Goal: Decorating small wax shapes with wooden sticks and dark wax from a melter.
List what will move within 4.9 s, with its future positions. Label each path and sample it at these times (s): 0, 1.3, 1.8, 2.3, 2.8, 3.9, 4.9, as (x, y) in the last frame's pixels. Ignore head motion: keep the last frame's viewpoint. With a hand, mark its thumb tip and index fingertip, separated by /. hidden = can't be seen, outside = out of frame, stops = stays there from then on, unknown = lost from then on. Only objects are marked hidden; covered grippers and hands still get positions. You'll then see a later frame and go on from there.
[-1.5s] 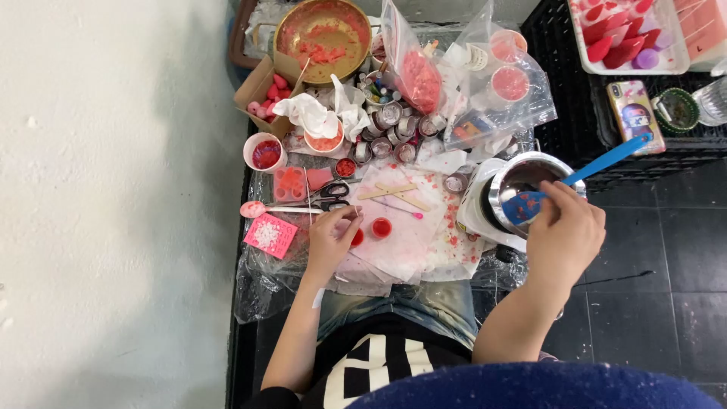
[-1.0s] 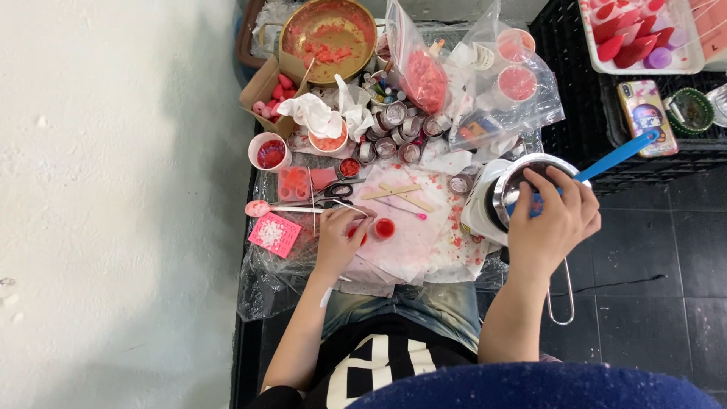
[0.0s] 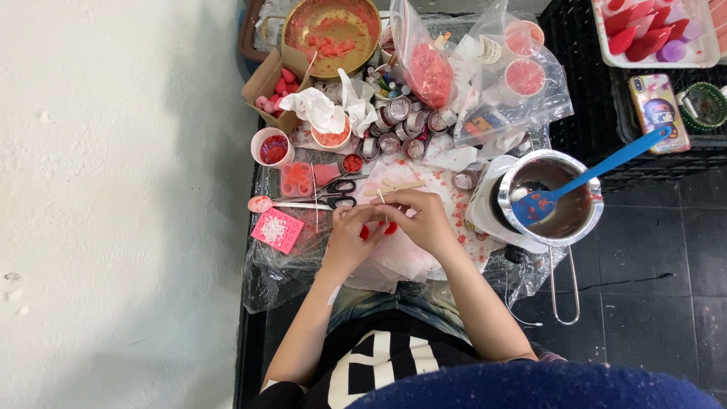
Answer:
white candle wick: (383, 204) (396, 202) (399, 203) (395, 204) (394, 202) (392, 203) (383, 207)
right hand: (380, 209)/(377, 200) (392, 209)/(398, 206) (394, 209)/(399, 206) (389, 211)/(396, 208) (388, 211)/(394, 209) (386, 216)/(392, 208) (411, 190)/(411, 181)

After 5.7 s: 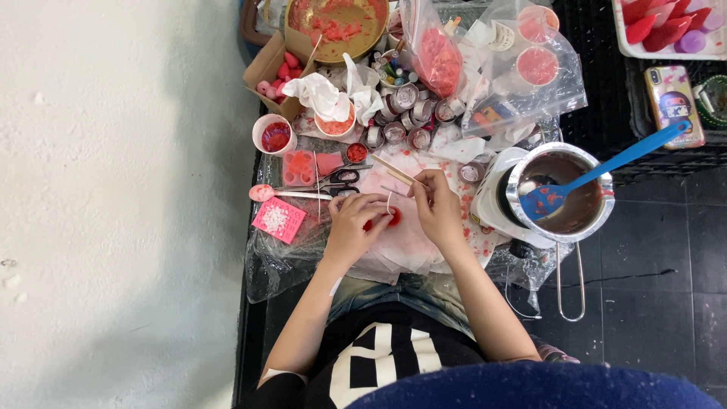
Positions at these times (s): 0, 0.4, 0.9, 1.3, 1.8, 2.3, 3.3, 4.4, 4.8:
flat wooden stick: (400, 173) (392, 189) (385, 188) (386, 188) (387, 188) (388, 190) (386, 193) (386, 205) (387, 214)
left hand: (389, 218)/(387, 212) (390, 217)/(389, 213) (390, 219)/(388, 213) (390, 220)/(389, 214) (390, 219)/(389, 215) (390, 220)/(389, 214) (391, 209)/(394, 200) (366, 213)/(357, 188) (380, 215)/(375, 196)
right hand: (415, 185)/(419, 179) (411, 193)/(414, 186) (412, 198)/(416, 191) (415, 196)/(419, 188) (415, 196)/(419, 189) (414, 197)/(416, 190) (413, 200)/(415, 192) (411, 210)/(413, 204) (408, 220)/(409, 216)

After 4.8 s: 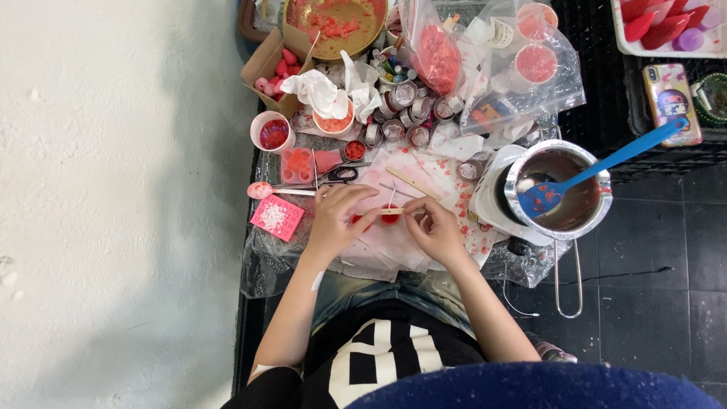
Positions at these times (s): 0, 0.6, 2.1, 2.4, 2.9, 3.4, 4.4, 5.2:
flat wooden stick: (410, 183) (410, 183) (410, 183) (410, 183) (410, 183) (410, 183) (379, 195) (387, 199)
left hand: (380, 213)/(375, 194) (393, 209)/(387, 203) (398, 220)/(390, 195) (388, 215)/(389, 195) (345, 210)/(344, 199) (358, 240)/(345, 210) (323, 207)/(311, 202) (319, 210)/(316, 203)
right hand: (407, 218)/(409, 213) (404, 226)/(407, 215) (402, 226)/(404, 214) (401, 225)/(405, 215) (423, 197)/(421, 182) (421, 194)/(419, 182) (416, 197)/(416, 185) (420, 199)/(422, 189)

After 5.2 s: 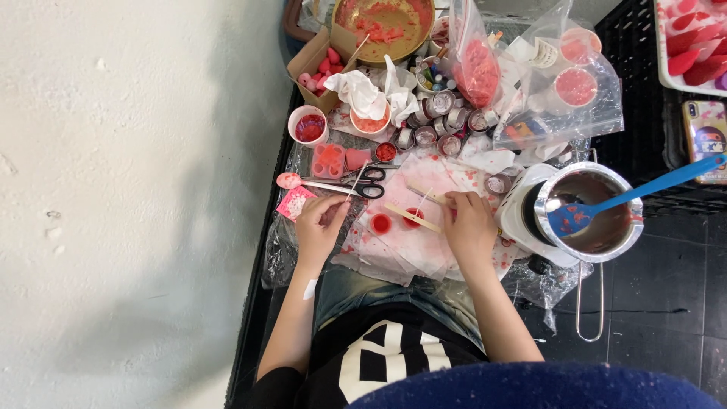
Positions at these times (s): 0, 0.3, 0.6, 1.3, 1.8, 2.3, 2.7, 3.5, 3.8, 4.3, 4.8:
white candle wick: (357, 181) (332, 185) (339, 187) (331, 197) (333, 199) (336, 199) (337, 197) (345, 205) (357, 212) (363, 214) (366, 214)
flat wooden stick: (432, 197) (431, 196) (432, 193) (457, 173) (383, 214) (378, 207) (380, 208) (386, 216) (391, 210) stops
left hand: (346, 204)/(344, 197) (354, 209)/(353, 200) (360, 211)/(359, 201) (360, 211)/(361, 205) (361, 213)/(361, 207) (359, 219)/(361, 213) (358, 217)/(357, 206) (365, 220)/(363, 213) (370, 222)/(368, 213) stops
right hand: (445, 206)/(448, 197) (446, 206)/(450, 196) (446, 202)/(450, 198) (456, 193)/(465, 184) (379, 234)/(396, 231) (372, 228)/(379, 221) (374, 230)/(380, 217) (380, 234)/(385, 221) (395, 227)/(395, 227) stops

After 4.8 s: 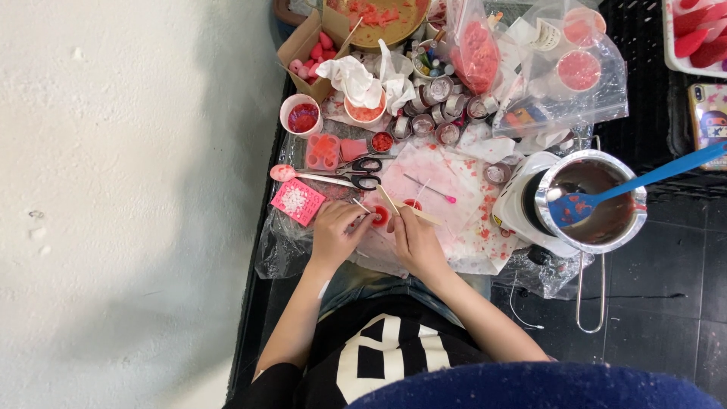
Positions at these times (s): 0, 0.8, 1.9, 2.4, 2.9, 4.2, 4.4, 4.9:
flat wooden stick: (390, 202) (389, 203) (383, 208) (391, 212) (427, 236) (443, 220) stops
right hand: (395, 219)/(395, 223) (395, 219)/(395, 224) (392, 223)/(393, 220) (397, 231)/(399, 218) (437, 247)/(439, 242) (448, 233)/(451, 227) stops

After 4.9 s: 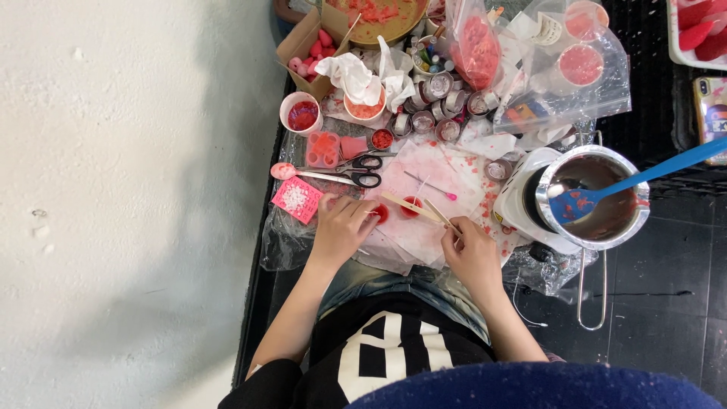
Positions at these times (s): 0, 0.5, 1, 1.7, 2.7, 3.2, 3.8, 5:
flat wooden stick: (443, 218) (452, 210) (460, 204) (376, 200) (365, 198) (365, 198) (368, 202) (375, 216)
left hand: (376, 216)/(375, 204) (372, 215)/(369, 209) (376, 213)/(371, 209) (376, 213)/(372, 208) (376, 215)/(370, 211) (376, 214)/(370, 211) (370, 221)/(355, 204) (358, 219)/(362, 201)
right hand: (447, 231)/(450, 225) (455, 223)/(458, 216) (457, 224)/(465, 212) (391, 215)/(391, 198) (381, 211)/(380, 196) (382, 211)/(381, 196) (384, 216)/(384, 199) (377, 224)/(386, 212)

